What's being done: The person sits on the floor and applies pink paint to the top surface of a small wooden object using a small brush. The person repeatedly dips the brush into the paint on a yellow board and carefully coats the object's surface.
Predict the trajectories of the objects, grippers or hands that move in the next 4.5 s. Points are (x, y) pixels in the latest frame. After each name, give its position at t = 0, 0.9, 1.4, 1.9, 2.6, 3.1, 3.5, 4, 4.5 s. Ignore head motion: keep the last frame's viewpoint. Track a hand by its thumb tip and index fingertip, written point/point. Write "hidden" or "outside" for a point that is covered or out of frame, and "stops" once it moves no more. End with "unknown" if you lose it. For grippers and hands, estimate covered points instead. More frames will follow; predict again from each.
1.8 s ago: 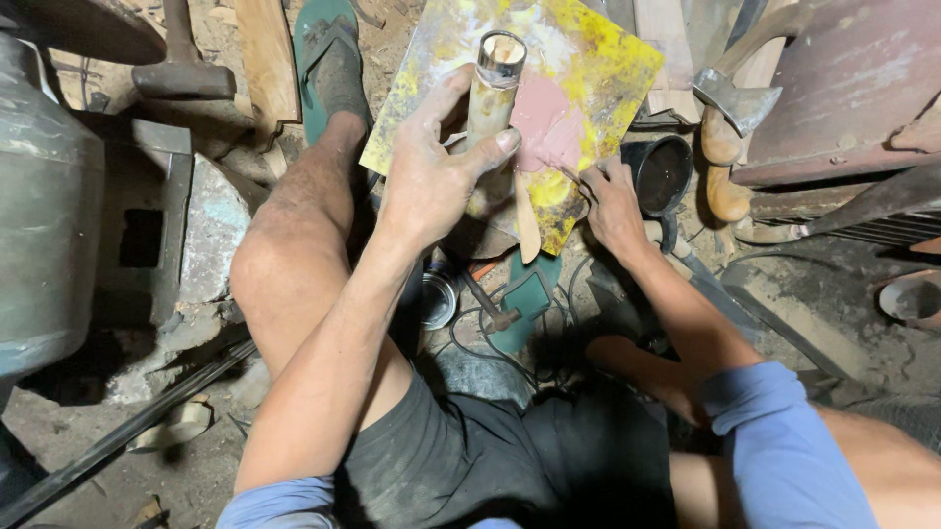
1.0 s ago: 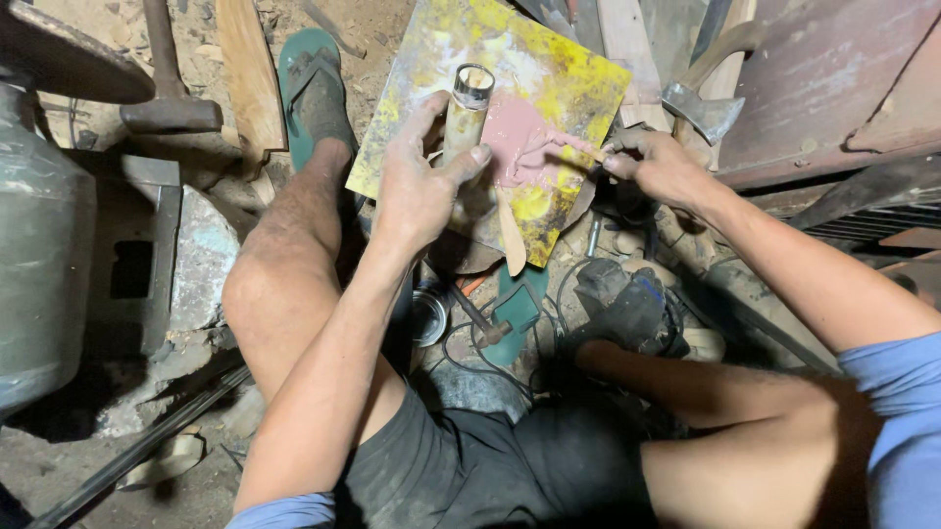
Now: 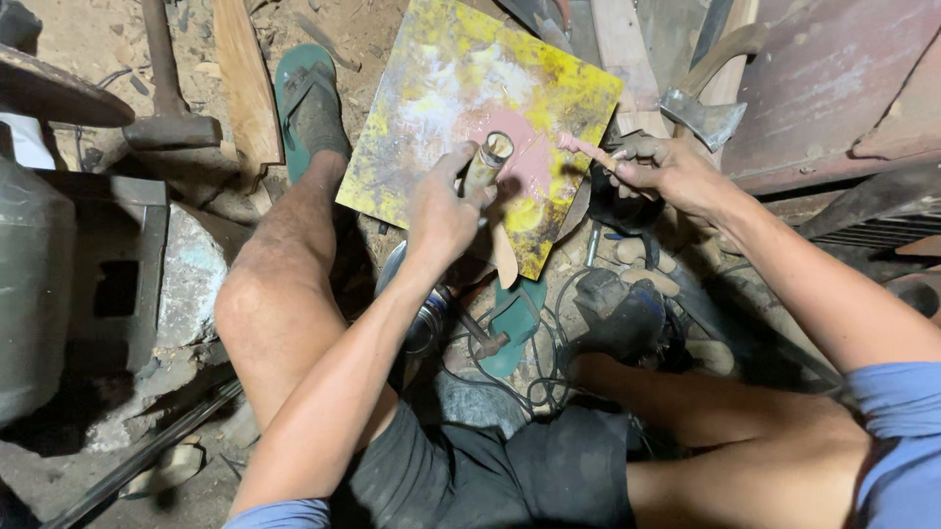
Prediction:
worn wooden handle with wide metal ferrule: (484, 169) (503, 181) (497, 174) stops
thin wooden applicator stick with pink tip: (603, 157) (603, 160) (583, 161) (570, 164) (571, 166) (573, 168) (571, 170) stops
left hand: (490, 190)/(471, 144) (512, 206)/(491, 153) (505, 202)/(484, 149) stops
right hand: (619, 170)/(612, 173) (630, 195)/(631, 172) (610, 192)/(620, 161) (601, 184)/(613, 161) (600, 188)/(612, 170) (603, 184)/(616, 168) (601, 182)/(615, 166) (603, 184)/(616, 165) (592, 183)/(609, 166)

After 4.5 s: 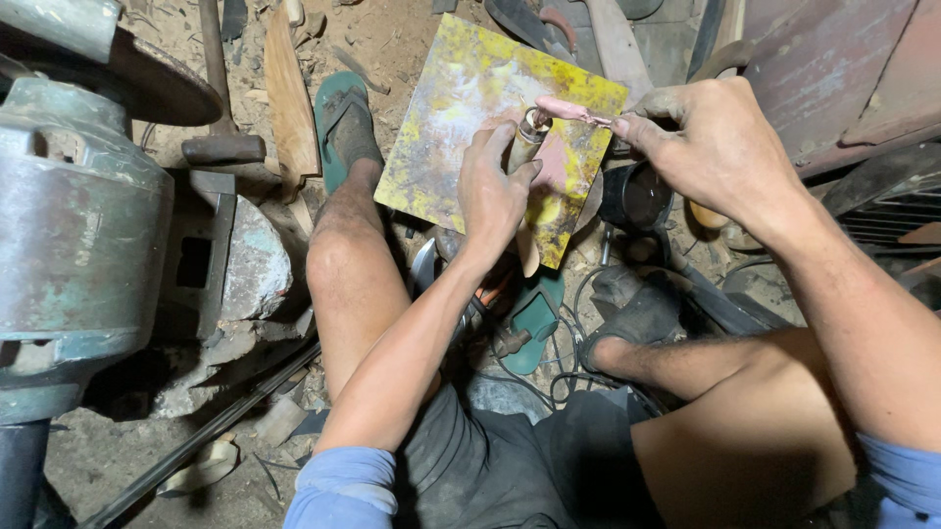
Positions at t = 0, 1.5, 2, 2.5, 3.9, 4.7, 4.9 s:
thin wooden applicator stick with pink tip: (595, 119) (597, 115) (596, 115) (594, 118) (572, 120) (590, 121) (598, 118)
right hand: (618, 121)/(630, 113) (624, 122)/(631, 105) (623, 124)/(649, 107) (624, 126)/(649, 109) (595, 141)/(616, 118) (619, 123)/(623, 125) (606, 148)/(627, 123)

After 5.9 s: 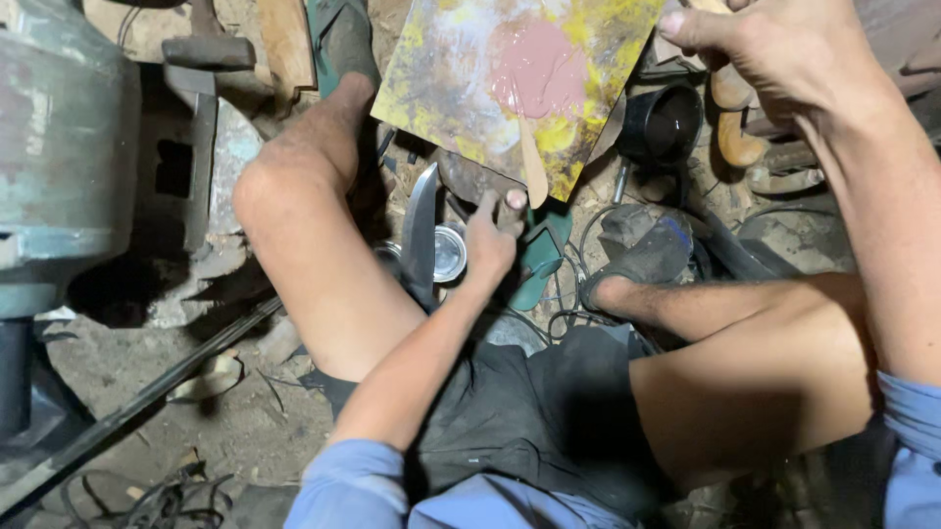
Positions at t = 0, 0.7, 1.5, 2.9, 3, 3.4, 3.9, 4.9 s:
worn wooden handle with wide metal ferrule: (510, 215) (506, 233) (509, 227) (511, 228) (510, 222) stops
thin wooden applicator stick with pink tip: (623, 26) (645, 40) (651, 39) (644, 60) (646, 47) (660, 49) (668, 28) (608, 83)
left hand: (518, 226)/(503, 195) (506, 240)/(491, 217) (510, 238)/(491, 217) (513, 231)/(494, 220) (512, 230)/(493, 220) (562, 243)/(544, 230) (700, 511)/(706, 488) (512, 131)/(507, 82)
right hand: (667, 30)/(694, 30) (662, 63)/(673, 65) (660, 75)/(676, 63) (660, 88)/(685, 63) (662, 81)/(688, 56) (672, 78)/(696, 49) (676, 68)/(696, 39) (626, 100)/(634, 73)

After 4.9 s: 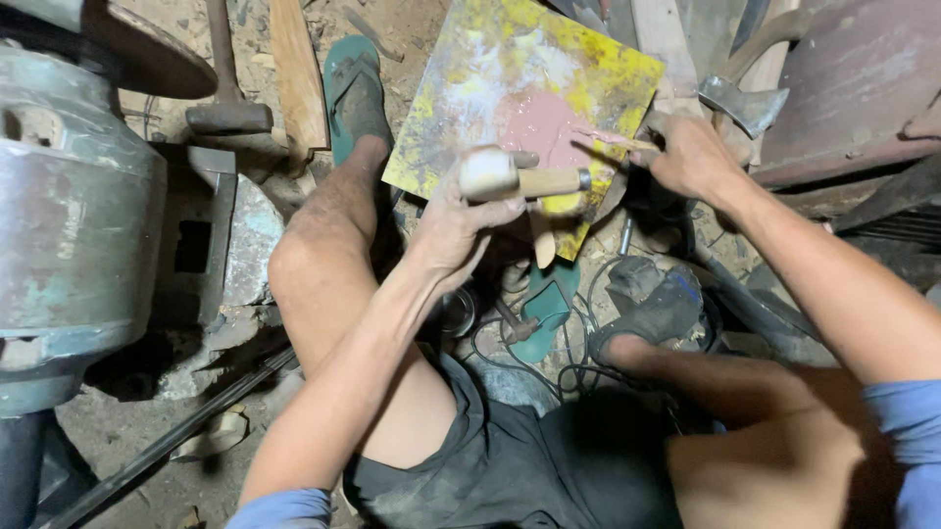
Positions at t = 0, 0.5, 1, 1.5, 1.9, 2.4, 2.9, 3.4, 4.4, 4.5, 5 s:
pale wooden handle with knob end and metal ferrule: (526, 181) (520, 159) (485, 147) (477, 152) (474, 149) (473, 149) (480, 151) (480, 148) (465, 141) (460, 142) (451, 152)
thin wooden applicator stick with pink tip: (617, 140) (598, 150) (584, 147) (578, 143) (580, 138) (596, 132) (588, 136) (578, 140) (573, 163) (572, 163) (580, 160)
left hand: (526, 209)/(519, 160) (480, 172)/(506, 151) (464, 183)/(485, 135) (458, 178)/(470, 134) (457, 172)/(472, 137) (467, 171)/(466, 134) (486, 179)/(468, 138) (485, 178)/(467, 135) (468, 169)/(448, 131) (464, 168)/(447, 131) (451, 167)/(450, 137)
right hand: (636, 157)/(644, 130) (607, 166)/(616, 148) (601, 166)/(614, 155) (597, 164)/(609, 147) (595, 162)/(607, 144) (607, 153)/(615, 131) (603, 155)/(607, 139) (598, 160)/(596, 145) (595, 169)/(592, 159) (593, 169)/(589, 160) (594, 172)/(591, 168)

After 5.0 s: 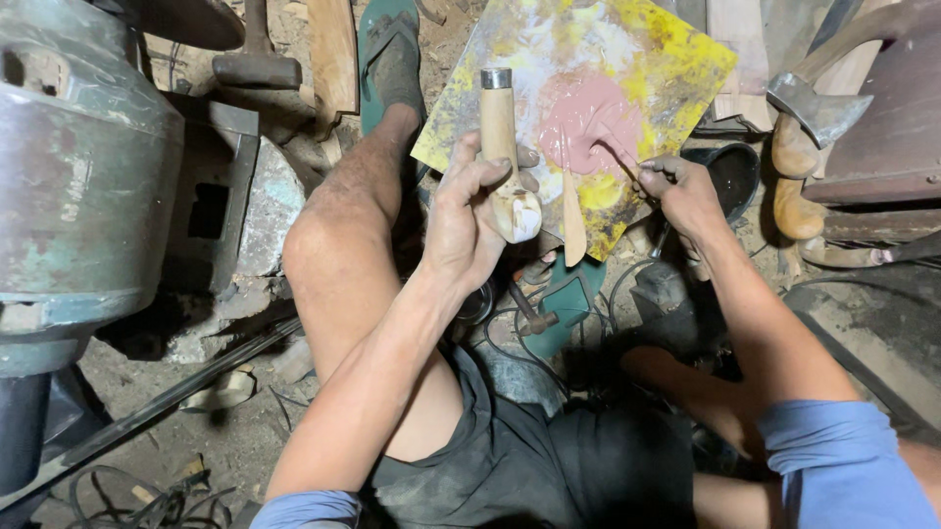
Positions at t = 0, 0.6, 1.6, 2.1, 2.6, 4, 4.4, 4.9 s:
pale wooden handle with knob end and metal ferrule: (500, 150) (504, 149) (531, 154) (573, 169) (599, 169) stops
thin wooden applicator stick with pink tip: (628, 162) (641, 155) (661, 131) (736, 113) (732, 146) (727, 159) stops
left hand: (498, 168)/(500, 132) (505, 164)/(506, 131) (549, 167)/(535, 134) (587, 189)/(565, 147) (613, 191)/(591, 142) (621, 195)/(594, 142) stops
right hand: (641, 177)/(639, 171) (653, 169)/(651, 161) (681, 154)/(679, 147) (743, 152)/(743, 131) (740, 191)/(737, 157) (739, 205)/(737, 167) (740, 207)/(737, 166) (736, 211)/(731, 174)

